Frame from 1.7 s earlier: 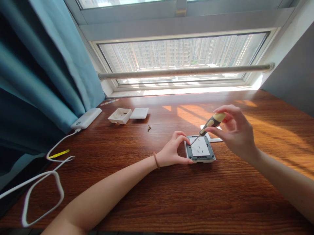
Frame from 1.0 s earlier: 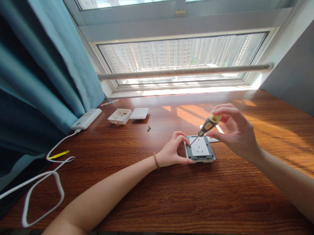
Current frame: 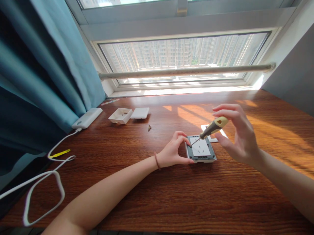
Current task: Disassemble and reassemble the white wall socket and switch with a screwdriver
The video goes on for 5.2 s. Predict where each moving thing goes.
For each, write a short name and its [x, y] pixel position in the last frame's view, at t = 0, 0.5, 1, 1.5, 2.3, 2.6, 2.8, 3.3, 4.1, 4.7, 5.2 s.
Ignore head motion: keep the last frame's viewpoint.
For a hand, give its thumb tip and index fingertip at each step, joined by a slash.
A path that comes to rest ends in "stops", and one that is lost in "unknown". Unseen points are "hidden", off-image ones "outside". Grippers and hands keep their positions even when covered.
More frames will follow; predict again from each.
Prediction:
left hand: [194, 165]/[191, 146] [192, 160]/[190, 148] [190, 158]/[188, 143] [190, 157]/[191, 144] [188, 152]/[191, 142] stops
right hand: [214, 133]/[213, 118] [214, 130]/[212, 113] [219, 129]/[214, 113] [218, 128]/[216, 114] [215, 128]/[216, 112] [215, 128]/[219, 113] [217, 125]/[218, 109] [213, 130]/[218, 116] [216, 127]/[218, 110] [214, 130]/[216, 113] [214, 131]/[215, 115]

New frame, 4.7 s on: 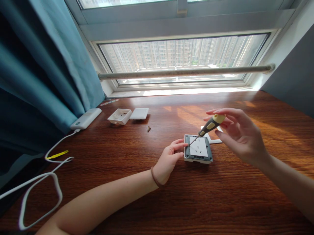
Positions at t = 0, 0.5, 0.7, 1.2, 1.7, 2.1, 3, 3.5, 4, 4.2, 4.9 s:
yellow and grey screwdriver: [207, 129] [205, 129] [208, 130] [209, 130] [207, 129] [211, 130] [220, 127] [218, 130] stops
small metal screw: hidden hidden hidden hidden hidden hidden [188, 146] [188, 146] [189, 145] [188, 144] [181, 137]
left hand: [186, 154]/[192, 146] [187, 154]/[193, 145] [186, 154]/[192, 145] [186, 154]/[192, 146] [186, 154]/[192, 146] [186, 154]/[192, 146] [190, 150]/[190, 146] [190, 149]/[190, 147] [190, 145]/[191, 145] [190, 144]/[189, 142] [180, 134]/[175, 127]
right hand: [214, 132]/[216, 115] [214, 133]/[215, 117] [215, 130]/[220, 111] [215, 128]/[217, 110] [213, 131]/[216, 116] [211, 129]/[214, 112] [222, 124]/[226, 111] [219, 128]/[219, 113] [219, 130]/[220, 116] stops

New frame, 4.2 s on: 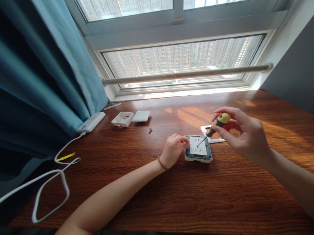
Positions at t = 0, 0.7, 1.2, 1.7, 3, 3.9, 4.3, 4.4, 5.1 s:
yellow and grey screwdriver: [214, 129] [214, 129] [214, 129] [215, 130] [242, 123] [240, 126] [240, 126] [240, 126] [245, 127]
small metal screw: [188, 144] [180, 137] [152, 131] [152, 131] hidden hidden hidden hidden hidden
left hand: [189, 144]/[189, 142] [180, 134]/[175, 128] [153, 131]/[152, 130] [152, 133]/[151, 135] [196, 165]/[193, 133] [197, 161]/[195, 136] stops
right hand: [215, 128]/[214, 115] [216, 128]/[215, 115] [216, 128]/[215, 116] [216, 129]/[216, 120] [242, 125]/[243, 120] [242, 130]/[242, 129] [241, 130]/[242, 129] [241, 130]/[242, 129] [223, 139]/[222, 131]

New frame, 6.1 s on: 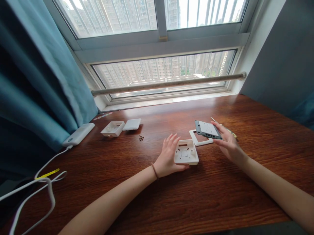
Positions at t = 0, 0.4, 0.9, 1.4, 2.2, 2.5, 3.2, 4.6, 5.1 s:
grey and white socket module: [208, 130] [206, 134] [205, 136] [204, 139] [200, 141] [200, 144] [205, 133] [205, 134] [204, 135]
white square back box: [186, 152] [187, 152] [182, 151] [181, 149] [182, 146] [181, 146] [101, 155] stops
left hand: [188, 169]/[182, 138] [189, 167]/[185, 141] [183, 164]/[172, 133] [184, 165]/[173, 133] [186, 163]/[174, 136] [187, 163]/[174, 138] [108, 164]/[87, 157] [120, 131]/[107, 126] unknown
right hand: [213, 139]/[212, 123] [215, 140]/[206, 128] [220, 141]/[197, 136] [220, 142]/[197, 139] [215, 145]/[198, 140] [215, 148]/[199, 140] [208, 142]/[211, 124] [209, 142]/[211, 126] [207, 143]/[209, 127]

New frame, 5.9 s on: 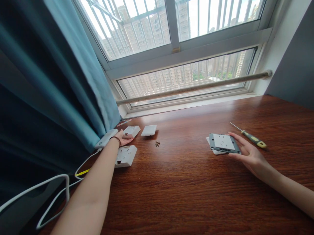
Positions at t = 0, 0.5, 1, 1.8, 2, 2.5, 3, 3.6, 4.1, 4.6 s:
grey and white socket module: [224, 143] [224, 143] [223, 144] [200, 154] [196, 151] [199, 151] [203, 155] [206, 155] [203, 153] [204, 152]
white socket cover frame: [218, 146] [218, 146] [218, 146] [218, 146] [219, 143] [221, 143] [207, 155] [206, 154] [203, 153] [204, 152]
left hand: [127, 131]/[131, 133] [132, 128]/[132, 129] [140, 122]/[127, 119] [198, 153]/[198, 145] [195, 150]/[195, 144] [194, 148]/[197, 144] [195, 146]/[202, 144] [202, 156]/[205, 146] [199, 152]/[201, 146] [200, 152]/[203, 150]
right hand: [229, 152]/[229, 134] [230, 152]/[229, 133] [229, 155]/[229, 134] [211, 173]/[209, 138] [220, 158]/[215, 131] [222, 153]/[219, 129] [207, 169]/[211, 138] [204, 170]/[207, 140] [212, 153]/[207, 146] [213, 154]/[209, 148]

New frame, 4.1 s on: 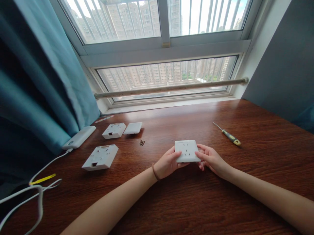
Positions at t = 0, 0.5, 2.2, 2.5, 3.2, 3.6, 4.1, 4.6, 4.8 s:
grey and white socket module: [187, 151] [188, 150] [126, 148] [128, 149] [128, 151] [128, 152] [128, 152] [131, 152] [135, 146]
white square back box: [101, 157] [101, 157] [101, 157] [101, 157] [101, 157] [99, 157] [102, 154] [97, 152] [97, 152]
white socket cover frame: [187, 151] [188, 150] [126, 149] [127, 149] [128, 143] [129, 141] [129, 141] [130, 139] [133, 137]
left hand: [183, 152]/[186, 145] [184, 152]/[187, 149] [122, 154]/[122, 154] [123, 153]/[123, 153] unknown

